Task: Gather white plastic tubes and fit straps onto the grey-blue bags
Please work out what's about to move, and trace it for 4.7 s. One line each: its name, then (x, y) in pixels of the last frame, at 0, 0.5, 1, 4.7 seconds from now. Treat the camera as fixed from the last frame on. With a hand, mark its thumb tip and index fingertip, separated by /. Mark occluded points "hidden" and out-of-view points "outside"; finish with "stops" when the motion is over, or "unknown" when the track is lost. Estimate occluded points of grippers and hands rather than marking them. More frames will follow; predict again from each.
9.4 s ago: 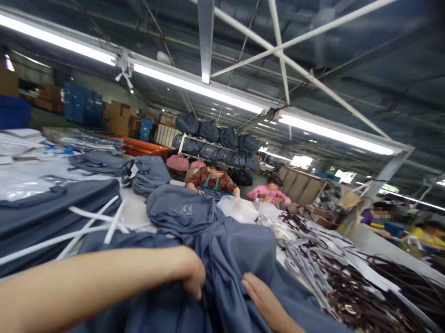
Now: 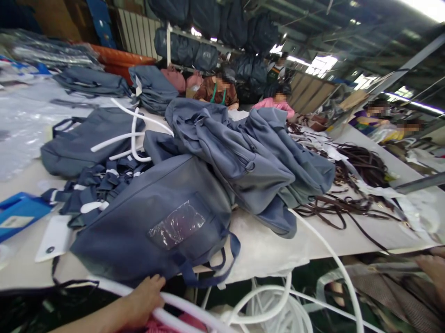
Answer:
white plastic tube: (160, 298) (143, 304) (83, 325) (254, 189)
long white plastic tube: (191, 319) (169, 305) (100, 263) hidden

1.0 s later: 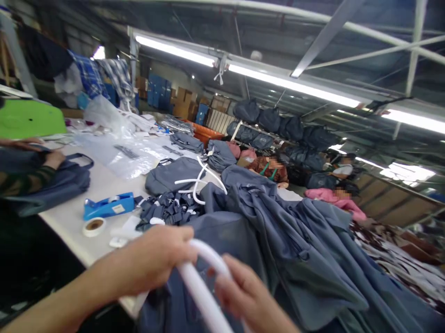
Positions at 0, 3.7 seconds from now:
white plastic tube: (198, 291) (308, 287)
left hand: (176, 264)/(182, 283) (297, 291)/(297, 273)

